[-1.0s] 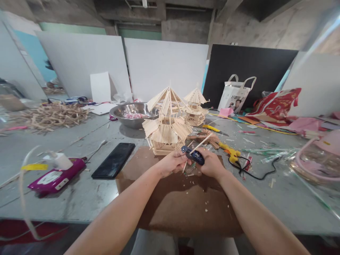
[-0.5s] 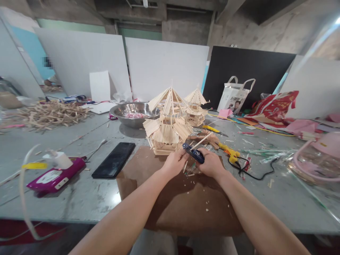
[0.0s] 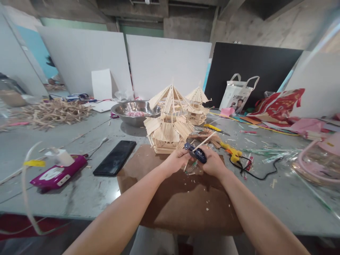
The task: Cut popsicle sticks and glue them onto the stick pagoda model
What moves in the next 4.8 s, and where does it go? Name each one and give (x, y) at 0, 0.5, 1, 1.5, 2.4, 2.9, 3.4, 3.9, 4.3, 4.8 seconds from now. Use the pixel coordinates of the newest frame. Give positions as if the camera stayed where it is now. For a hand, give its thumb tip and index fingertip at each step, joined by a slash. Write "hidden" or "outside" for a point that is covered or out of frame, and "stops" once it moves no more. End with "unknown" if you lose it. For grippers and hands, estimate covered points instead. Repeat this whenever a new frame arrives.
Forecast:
blue-handled cutting pliers: (197, 153) (196, 154) (196, 152) (198, 152) (204, 150) (209, 152) stops
left hand: (193, 154)/(192, 162) (191, 155)/(190, 163) (189, 153)/(191, 156) (193, 154)/(192, 161) (189, 153)/(186, 159) stops
right hand: (199, 161)/(195, 149) (200, 163)/(194, 153) (199, 161)/(196, 147) (201, 162)/(194, 145) (201, 157)/(210, 146) (200, 150)/(202, 151) (194, 154)/(193, 152) (193, 155)/(195, 157) stops

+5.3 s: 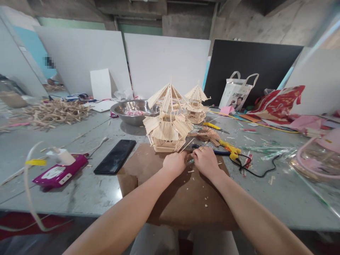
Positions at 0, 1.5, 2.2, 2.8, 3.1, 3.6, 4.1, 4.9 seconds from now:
blue-handled cutting pliers: (208, 150) (208, 150) (208, 150) (202, 151) (204, 139) (204, 144) stops
thin wooden stick: hidden (187, 156) (192, 150) (193, 147) (192, 146) (192, 146) stops
short wooden stick piece: hidden (195, 153) (189, 166) stops
left hand: (187, 157)/(184, 158) (187, 157)/(187, 158) (191, 155)/(188, 160) (190, 154)/(188, 159) (188, 152)/(187, 157) (187, 152)/(188, 154) stops
right hand: (193, 154)/(194, 156) (197, 149)/(195, 148) (196, 149)/(196, 147) (200, 157)/(205, 148) (202, 146)/(207, 137) (206, 151)/(203, 140) (202, 152)/(202, 143) (203, 152)/(202, 143)

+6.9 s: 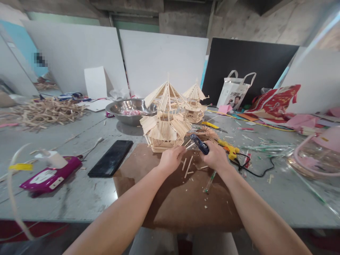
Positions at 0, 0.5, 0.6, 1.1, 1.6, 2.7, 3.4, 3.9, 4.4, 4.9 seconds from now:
blue-handled cutting pliers: (201, 145) (201, 144) (201, 144) (201, 145) (201, 146) (201, 146) (196, 156) (196, 155) (198, 160) (198, 160)
thin wooden stick: (189, 147) (189, 147) (189, 146) (190, 146) (190, 146) (190, 145) (188, 144) (183, 146) (180, 147) (192, 148)
right hand: (201, 152)/(202, 147) (201, 151)/(202, 148) (201, 151)/(203, 148) (201, 152)/(202, 147) (201, 152)/(203, 148) (201, 152)/(200, 141) (193, 164)/(193, 148) (194, 159)/(192, 150) (192, 153)/(190, 156) (199, 146)/(197, 147)

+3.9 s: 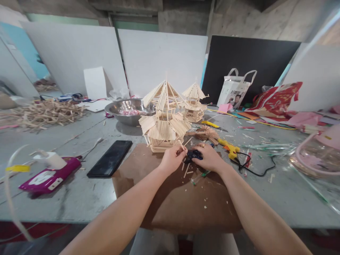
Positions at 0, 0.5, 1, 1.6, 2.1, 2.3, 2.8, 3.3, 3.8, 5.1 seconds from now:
yellow hot glue gun: (231, 148) (231, 148) (231, 148) (224, 145) (223, 144) (222, 140) (227, 133) (217, 136) (208, 142) (207, 145)
thin wooden stick: (182, 146) (179, 147) (191, 148) (187, 141) (189, 140) (187, 138) (185, 138) (185, 137) (188, 137) (186, 135)
left hand: (187, 151)/(186, 152) (188, 149)/(188, 149) (186, 150)/(186, 153) (183, 148)/(185, 150) (185, 149)/(187, 154) (183, 148)/(184, 155) (183, 147)/(184, 153) (183, 148)/(186, 147) (184, 147)/(185, 151) (181, 145)/(183, 149)
right hand: (194, 159)/(191, 150) (191, 152)/(189, 156) (199, 145)/(196, 147) (227, 145)/(231, 147) (226, 147)/(228, 147) (224, 142)/(229, 142) (220, 137)/(224, 138) (210, 144)/(209, 141) (203, 151)/(203, 151) (202, 153)/(201, 150)

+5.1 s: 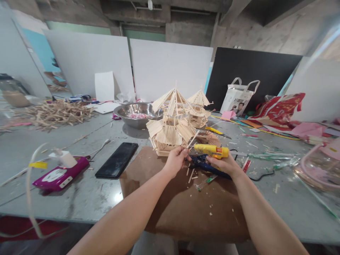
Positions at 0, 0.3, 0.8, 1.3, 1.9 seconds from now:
yellow hot glue gun: (214, 151) (215, 150) (217, 149) (218, 148) (220, 147)

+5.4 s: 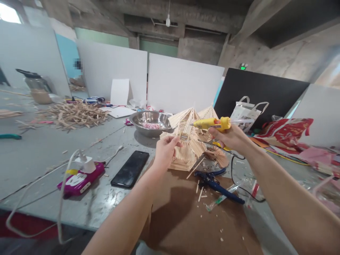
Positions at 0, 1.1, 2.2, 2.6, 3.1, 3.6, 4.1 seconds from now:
yellow hot glue gun: (215, 125) (205, 122) (219, 123) (219, 125) stops
left hand: (180, 137)/(179, 143) (179, 136)/(180, 140) (183, 133)/(182, 138) (184, 132)/(184, 136) stops
right hand: (210, 131)/(213, 136) (198, 128)/(204, 132) (214, 129)/(213, 134) (213, 131)/(211, 133) (213, 131)/(211, 134) (212, 131)/(210, 133) (210, 130)/(209, 133)

